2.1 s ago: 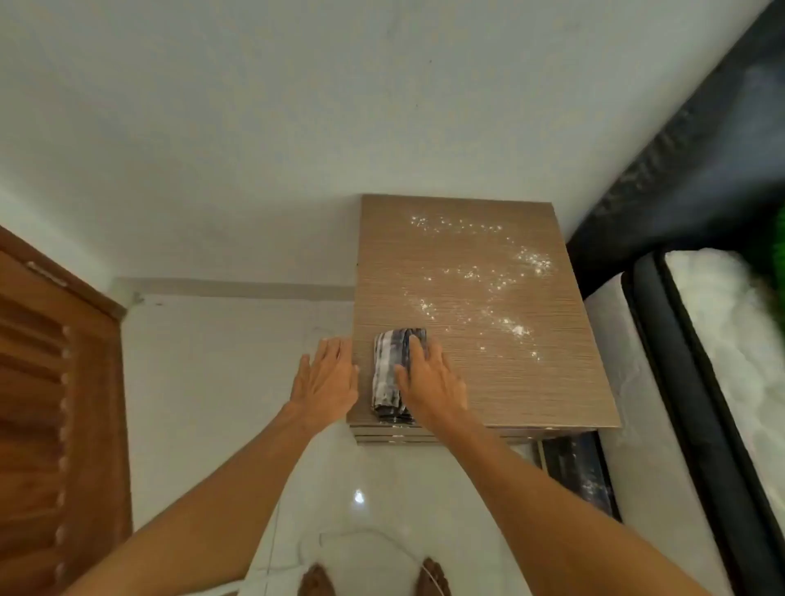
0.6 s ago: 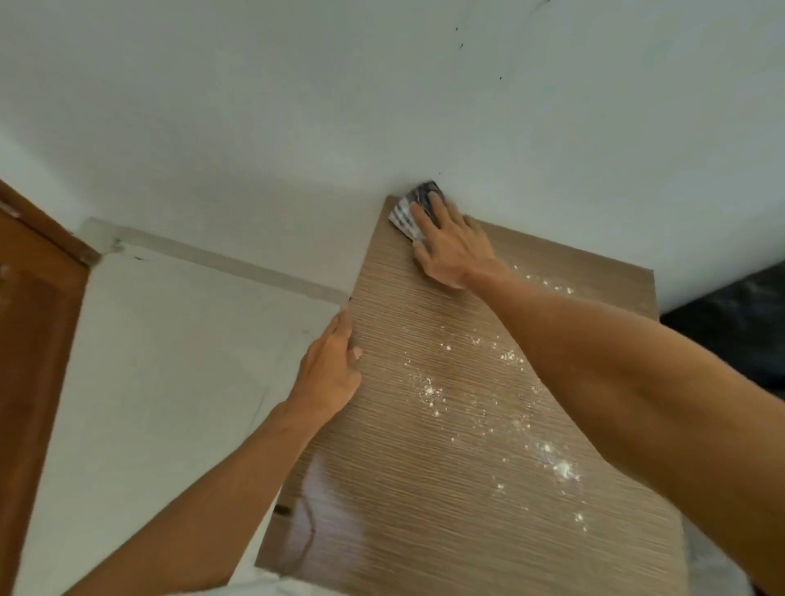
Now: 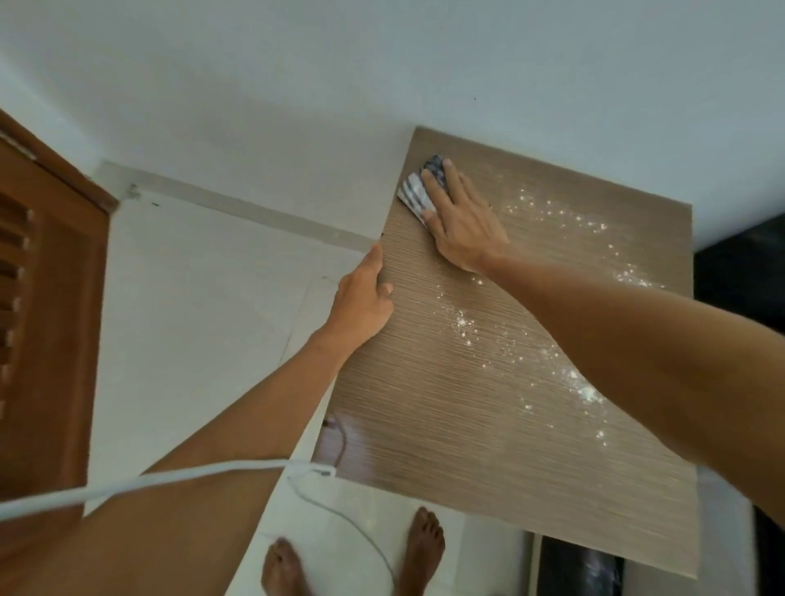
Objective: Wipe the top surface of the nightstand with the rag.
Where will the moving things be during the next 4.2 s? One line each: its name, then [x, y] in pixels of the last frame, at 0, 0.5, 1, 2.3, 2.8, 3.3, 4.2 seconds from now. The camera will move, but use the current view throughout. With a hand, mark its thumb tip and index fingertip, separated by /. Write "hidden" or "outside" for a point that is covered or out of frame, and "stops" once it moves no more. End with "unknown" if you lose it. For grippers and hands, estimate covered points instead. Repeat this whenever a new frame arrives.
grey and white checked rag: [427, 192] [382, 361] [394, 425] [460, 152] [489, 207] [493, 219] [424, 495]
left hand: [387, 282]/[375, 241] [356, 331]/[371, 278] [360, 359]/[376, 309] [440, 274]/[441, 224] [439, 276]/[442, 223] [438, 274]/[439, 224] [417, 375]/[431, 322]
right hand: [425, 210]/[429, 172] [391, 386]/[378, 348] [408, 455]/[387, 408] [463, 162]/[458, 128] [507, 227]/[483, 190] [495, 234]/[491, 198] [453, 540]/[408, 500]

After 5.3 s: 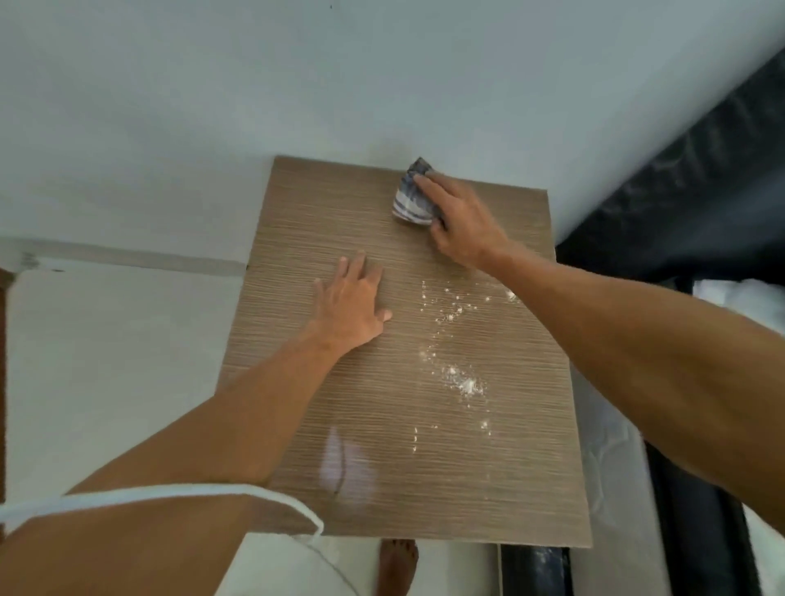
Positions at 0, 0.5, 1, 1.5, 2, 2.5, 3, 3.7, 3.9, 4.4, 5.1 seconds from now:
grey and white checked rag: [418, 195] [406, 222] [401, 339] [415, 397] [380, 551] [480, 281] [473, 197] [469, 363] [448, 438] [488, 363] [455, 509]
left hand: [388, 310]/[378, 260] [387, 308]/[376, 256] [370, 350]/[376, 293] [357, 372]/[367, 316] [358, 372]/[366, 322] [435, 331]/[436, 284] [445, 308]/[446, 259] [430, 342]/[436, 294] [433, 362]/[437, 313] [433, 364]/[436, 315] [439, 383]/[442, 335]
right hand: [439, 221]/[423, 178] [413, 237]/[407, 205] [406, 370]/[400, 328] [427, 426]/[416, 374] [422, 590]/[365, 540] [508, 316]/[488, 265] [478, 213]/[477, 182] [474, 392]/[465, 352] [462, 483]/[445, 428] [486, 391]/[490, 345] [497, 545]/[457, 496]

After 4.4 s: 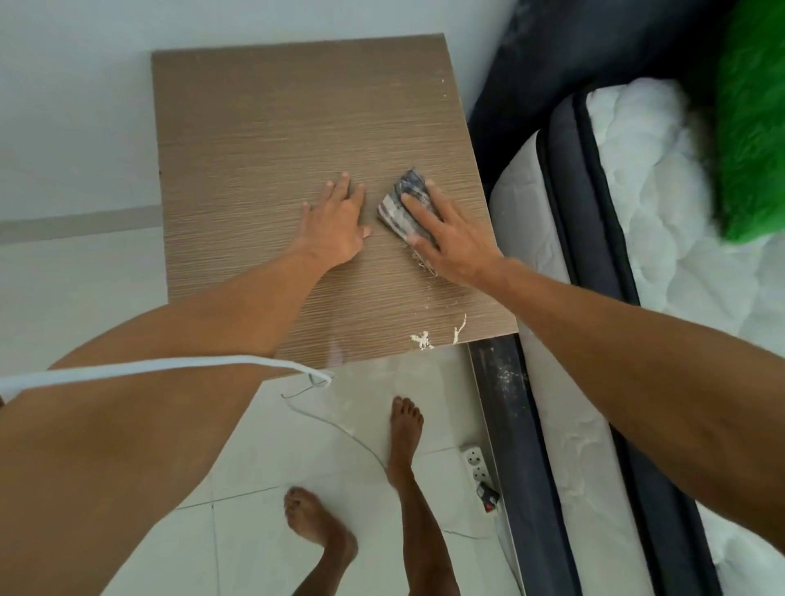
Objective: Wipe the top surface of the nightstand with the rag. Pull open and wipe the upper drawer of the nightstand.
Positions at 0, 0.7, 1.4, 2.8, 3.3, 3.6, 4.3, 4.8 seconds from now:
grey and white checked rag: [410, 210] [402, 332] [418, 36] [434, 348] [420, 353] [393, 402] [313, 422] [299, 417]
left hand: [364, 227]/[357, 182] [371, 240]/[366, 198] [405, 175]/[396, 131] [401, 266]/[404, 214] [376, 304]/[382, 256] [312, 354]/[316, 321] [221, 439]/[214, 408] [213, 420]/[212, 381]
right hand: [412, 234]/[410, 195] [443, 352]/[399, 318] [441, 64]/[426, 23] [484, 368]/[434, 334] [469, 386]/[420, 342] [433, 429]/[391, 381] [343, 443]/[314, 408] [324, 442]/[306, 406]

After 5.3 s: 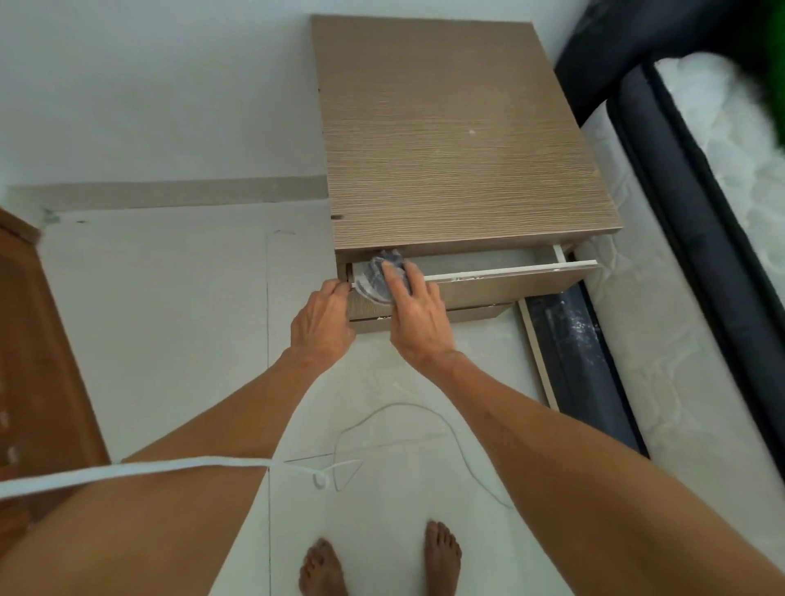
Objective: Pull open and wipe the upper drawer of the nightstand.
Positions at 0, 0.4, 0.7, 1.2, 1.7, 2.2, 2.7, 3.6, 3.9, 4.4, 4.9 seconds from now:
grey and white checked rag: [380, 278] [396, 278] [465, 273] [554, 265] [598, 303] [464, 303] [348, 331] [356, 293] [399, 270] [532, 255] [524, 296]
left hand: [343, 317]/[344, 286] [352, 314]/[353, 286] [387, 331]/[383, 292] [388, 335]/[385, 295] [383, 330]/[385, 290] [364, 317]/[371, 278] [340, 302]/[360, 266] [349, 270]/[345, 273] [346, 275]/[340, 272] [343, 271]/[337, 267] [342, 308]/[342, 298]
right hand: [405, 312]/[390, 264] [401, 314]/[404, 271] [475, 300]/[474, 257] [565, 286]/[567, 253] [607, 301]/[633, 283] [483, 300]/[496, 293] [358, 317]/[360, 301] [371, 308]/[355, 291] [418, 280]/[404, 271] [509, 267]/[546, 252] [516, 303]/[545, 292]

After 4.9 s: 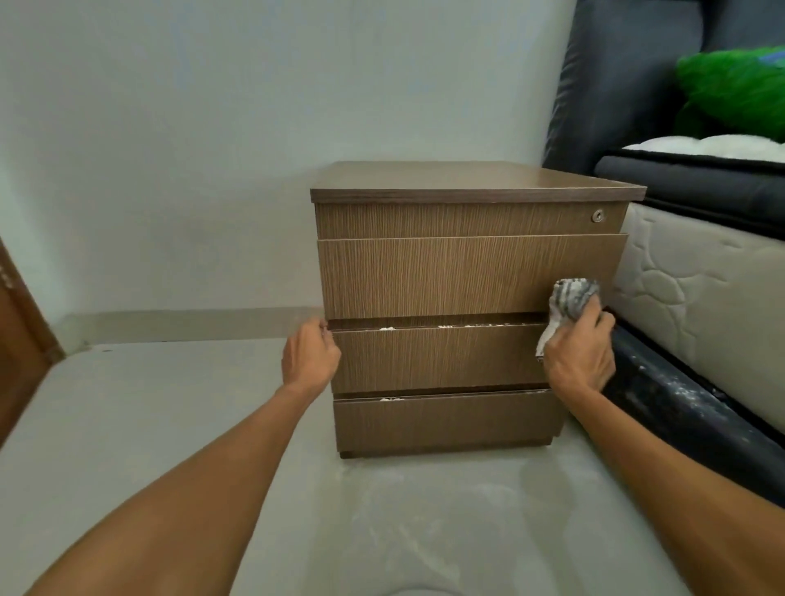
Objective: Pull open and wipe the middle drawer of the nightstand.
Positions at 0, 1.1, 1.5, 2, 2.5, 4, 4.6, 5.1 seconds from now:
grey and white checked rag: [567, 311] [374, 336] [477, 332] [583, 326] [593, 349] [457, 384] [581, 425] [549, 359]
middle wood-grain drawer: [449, 359] [465, 367] [463, 370] [457, 370] [457, 371] [469, 371] stops
left hand: [325, 332]/[327, 325] [328, 345]/[330, 341] [337, 347]/[334, 340] [336, 350]/[334, 341] [335, 349]/[338, 343] [349, 356]/[344, 345] stops
right hand: [559, 322]/[593, 299] [371, 353]/[375, 328] [480, 345]/[483, 323] [594, 351]/[590, 324] [599, 347]/[620, 339] [458, 407]/[459, 384] [579, 419]/[608, 402] [540, 361]/[551, 345]

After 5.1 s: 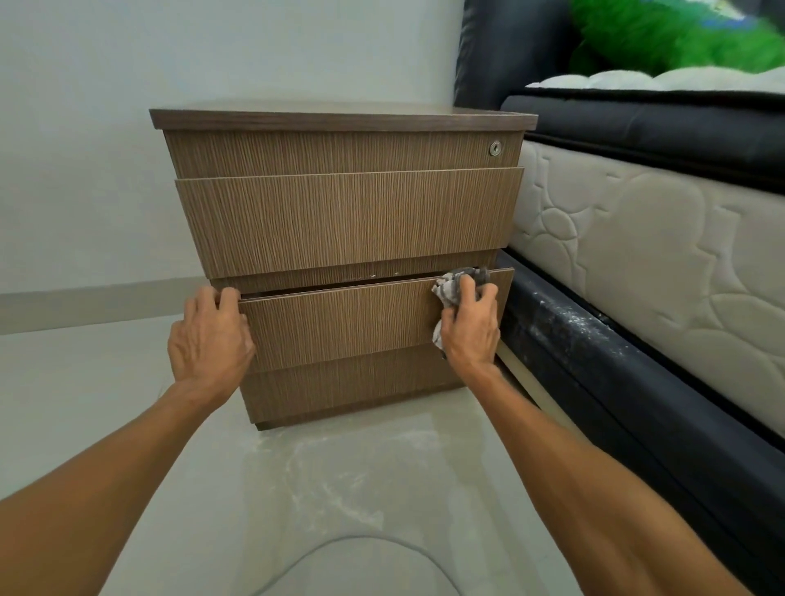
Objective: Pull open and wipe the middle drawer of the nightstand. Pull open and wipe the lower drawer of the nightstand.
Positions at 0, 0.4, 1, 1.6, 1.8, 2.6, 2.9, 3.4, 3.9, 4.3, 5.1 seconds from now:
grey and white checked rag: [456, 301] [494, 348] [423, 369] [396, 371] [379, 372] [279, 375] [373, 358] [479, 338] [466, 367] [364, 393] [258, 471]
left hand: [239, 317]/[230, 310] [242, 331]/[235, 300] [247, 379]/[257, 311] [247, 404]/[250, 373] [248, 401]/[250, 375] [240, 422]/[245, 391] [254, 420]/[248, 393] [253, 420]/[249, 397] [252, 419]/[250, 399] [244, 417]/[249, 394] [250, 411]/[256, 383]
right hand: [448, 303]/[458, 287] [499, 340]/[523, 327] [427, 357]/[444, 341] [397, 357]/[410, 341] [379, 357]/[389, 339] [286, 405]/[288, 376] [374, 382]/[383, 357] [481, 358]/[488, 336] [473, 361]/[491, 355] [363, 386]/[375, 381] [246, 456]/[264, 447]

